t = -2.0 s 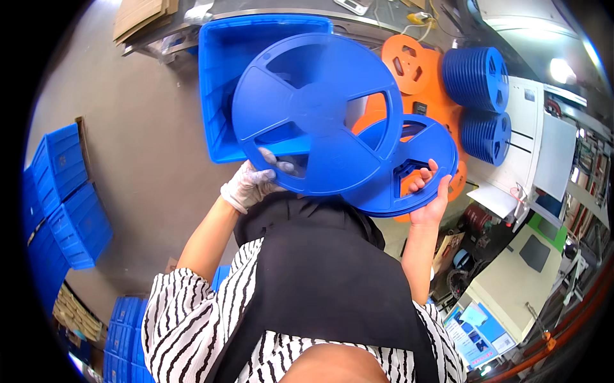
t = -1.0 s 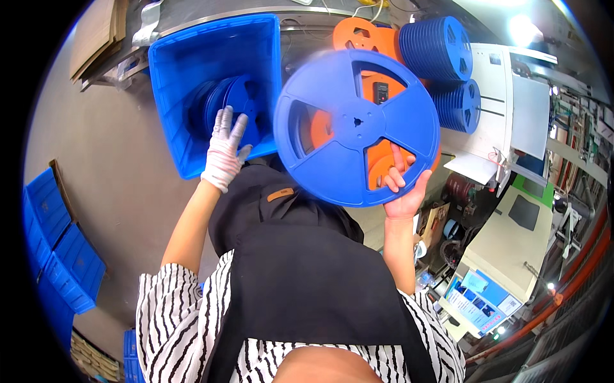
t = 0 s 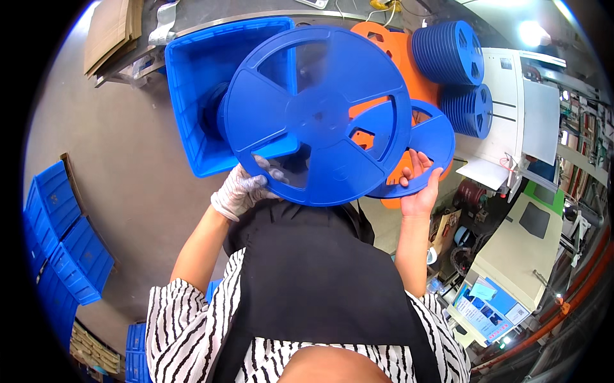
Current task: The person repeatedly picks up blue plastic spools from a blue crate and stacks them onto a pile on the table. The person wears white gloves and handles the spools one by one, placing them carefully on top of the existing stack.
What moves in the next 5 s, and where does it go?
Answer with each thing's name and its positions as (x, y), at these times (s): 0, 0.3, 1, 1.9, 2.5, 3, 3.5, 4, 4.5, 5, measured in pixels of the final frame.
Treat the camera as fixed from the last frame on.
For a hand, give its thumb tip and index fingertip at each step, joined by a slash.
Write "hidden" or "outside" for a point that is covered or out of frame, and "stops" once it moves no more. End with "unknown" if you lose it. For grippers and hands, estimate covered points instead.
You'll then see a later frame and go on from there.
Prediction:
blue plastic spool: (318, 116) (301, 116) (255, 110) (245, 121) (245, 121) (245, 121) hidden hidden hidden hidden
blue plastic spool: (401, 148) (385, 146) (379, 136) (273, 109) (245, 114) (255, 125) (262, 122) (273, 137) (283, 136) (266, 135)
large stack of blue spools: (215, 110) (215, 110) (215, 110) (215, 110) (215, 110) (215, 110) (215, 110) (225, 72) (235, 82) (228, 84)
left hand: (265, 179)/(265, 162) (254, 176)/(255, 160) (251, 142)/(232, 117) (279, 126)/(312, 114) (226, 124)/(274, 107) (257, 124)/(262, 125) (221, 120)/(223, 119) (206, 91)/(200, 95) (208, 101)/(204, 98) (193, 106)/(201, 99)
right hand: (443, 167)/(421, 154) (435, 166)/(413, 153) (443, 175)/(420, 159) (364, 189)/(343, 124) (377, 103)/(361, 93) (290, 125)/(289, 124) (284, 118)/(291, 126) (285, 115)/(289, 119) (287, 117)/(285, 123) (248, 65)/(255, 66)

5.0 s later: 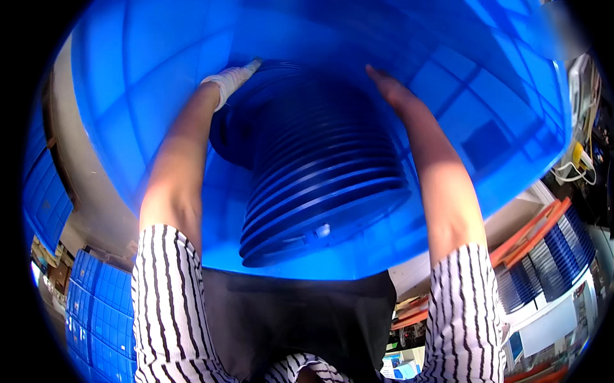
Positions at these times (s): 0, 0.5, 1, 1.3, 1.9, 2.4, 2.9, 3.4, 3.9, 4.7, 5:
blue plastic spool: (324, 230) (352, 271) hidden hidden hidden hidden hidden hidden hidden hidden hidden
large stack of blue spools: (312, 153) (304, 199) (330, 187) hidden hidden hidden hidden hidden hidden hidden hidden
bunch of blue spools: (568, 244) (568, 244) (568, 244) (568, 244) (568, 244) (557, 239) (550, 249) (511, 346) outside outside outside
blue plastic spool: hidden hidden hidden hidden (578, 296) (571, 272) (561, 285) hidden hidden hidden hidden
left hand: (214, 80)/(236, 68) (246, 112)/(238, 115) (271, 196)/(238, 166) (284, 200)/(245, 170) (234, 285)/(219, 264) (270, 309)/(258, 293) (283, 309)/(277, 296) (286, 365)/(275, 343) unknown
right hand: (366, 67)/(371, 69) (332, 104)/(332, 104) (300, 155)/(294, 120) (350, 211)/(367, 172) (563, 290)/(570, 294) (573, 237)/(564, 228) (542, 272)/(544, 260) outside unknown

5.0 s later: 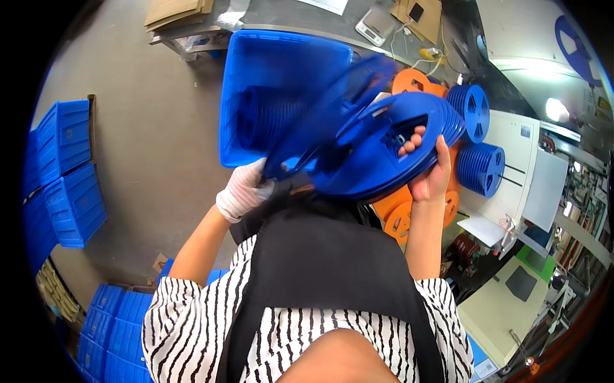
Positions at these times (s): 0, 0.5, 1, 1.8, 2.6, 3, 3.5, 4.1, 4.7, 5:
bunch of blue spools: (389, 146) (379, 153) (377, 158) (369, 147) (369, 149) (384, 149) (377, 156) (379, 156) (376, 144) (387, 154)
blue plastic spool: (326, 120) (251, 113) (237, 111) hidden hidden hidden hidden hidden hidden hidden
blue plastic spool: (379, 144) (366, 147) (362, 154) (357, 143) (356, 140) (291, 101) (272, 113) (252, 112) hidden hidden
blue plastic spool: hidden hidden hidden hidden hidden (368, 143) (361, 150) (363, 147) (366, 136) (309, 111)
left hand: (268, 181)/(281, 167) (228, 184)/(227, 165) (242, 145)/(235, 134) (280, 158)/(305, 136) (292, 175)/(306, 162) (266, 163)/(268, 149) (248, 158)/(248, 147) (253, 137)/(251, 118) (296, 161)/(307, 152) (278, 164)/(281, 151)
right hand: (443, 138)/(422, 131) (430, 154)/(409, 150) (417, 169)/(399, 164) (434, 188)/(416, 187) (436, 167)/(415, 164) (424, 148)/(402, 140) (416, 158)/(398, 153) (415, 170)/(399, 165) (447, 168)/(420, 160) (422, 140)/(400, 130)

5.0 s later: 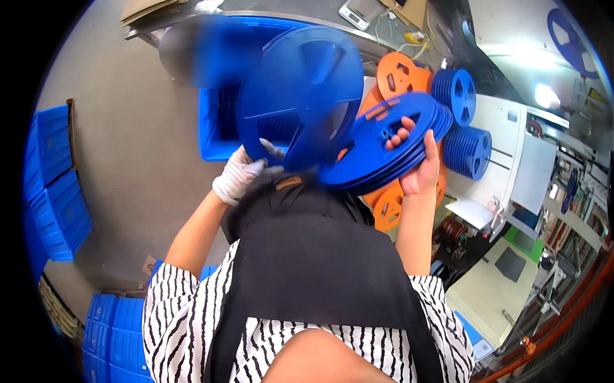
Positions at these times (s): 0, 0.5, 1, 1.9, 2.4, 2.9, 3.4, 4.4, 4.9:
bunch of blue spools: (386, 144) (371, 150) (374, 157) (382, 141) (385, 142) (382, 151) (372, 147) (296, 110) (244, 99)
blue plastic spool: (300, 100) (251, 109) (214, 98) hidden hidden hidden hidden hidden hidden
blue plastic spool: (378, 137) (362, 143) (365, 151) (376, 136) (371, 136) (266, 114) (212, 103) (201, 104) (209, 101)
blue plastic spool: hidden hidden hidden hidden hidden (374, 147) (362, 143) (287, 111) (240, 100)
left hand: (266, 163)/(269, 147) (233, 167)/(229, 150) (206, 136)/(201, 125) (286, 156)/(301, 129) (288, 168)/(299, 153) (238, 170)/(239, 156) (213, 145)/(211, 134) (198, 155)/(192, 142) (199, 149)/(194, 137)
right hand: (432, 132)/(407, 121) (418, 147)/(400, 140) (414, 160)/(400, 153) (452, 169)/(429, 163) (458, 157)/(422, 135) (424, 145)/(404, 139) (410, 147)/(392, 143) (320, 106)/(310, 114) (257, 86)/(254, 95)

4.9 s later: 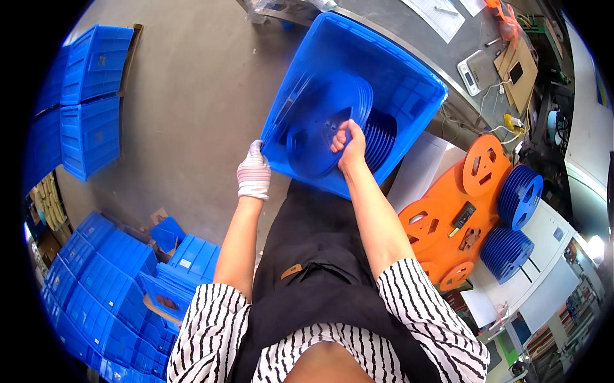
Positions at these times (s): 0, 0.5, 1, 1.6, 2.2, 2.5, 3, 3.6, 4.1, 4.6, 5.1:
bunch of blue spools: (330, 125) (354, 143) (399, 205) (459, 234) (418, 231) stops
blue plastic spool: (326, 125) (349, 143) (402, 204) (398, 207) (343, 168) (284, 179) (291, 172) (383, 151) (386, 142) hidden hidden
left hand: (259, 156)/(258, 141) (278, 177)/(266, 156) (331, 178)/(335, 153) (407, 217)/(404, 186) (316, 167)/(353, 174) (274, 184)/(300, 180) (290, 185)/(306, 182) (382, 152)/(375, 150) (304, 119)/(295, 101) (296, 130)/(285, 112) (289, 180)/(281, 158)
right hand: (351, 119)/(343, 127) (390, 151)/(377, 157) (466, 249)/(445, 247) (444, 283)/(439, 255) (377, 228)/(394, 227) (377, 225)/(400, 222) (361, 155)/(385, 155) (338, 170)/(347, 165) (371, 131)/(391, 124) (356, 180)/(378, 167) (373, 248)/(390, 243)

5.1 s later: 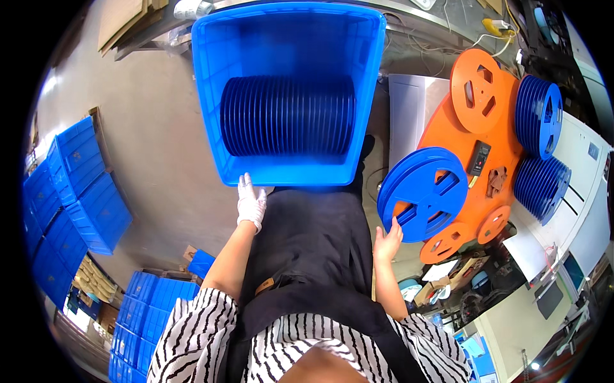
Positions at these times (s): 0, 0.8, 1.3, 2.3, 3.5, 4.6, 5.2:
blue plastic spool: (427, 199) (357, 132) (319, 145) (312, 74) hidden hidden hidden
blue plastic spool: hidden (421, 192) (421, 192) (421, 192) (421, 192) (423, 188) (378, 161)
left hand: (262, 189)/(245, 171) (253, 202)/(236, 185) (254, 205)/(238, 192) (242, 113)/(222, 116) (254, 184)/(242, 169) (253, 200)/(249, 187) (237, 168)/(224, 144)
right hand: (379, 229)/(396, 217) (335, 224)/(330, 213) (394, 193)/(373, 175) (358, 91)/(332, 84) (352, 205)/(358, 185) (466, 253)/(452, 233) (447, 227)/(437, 218)

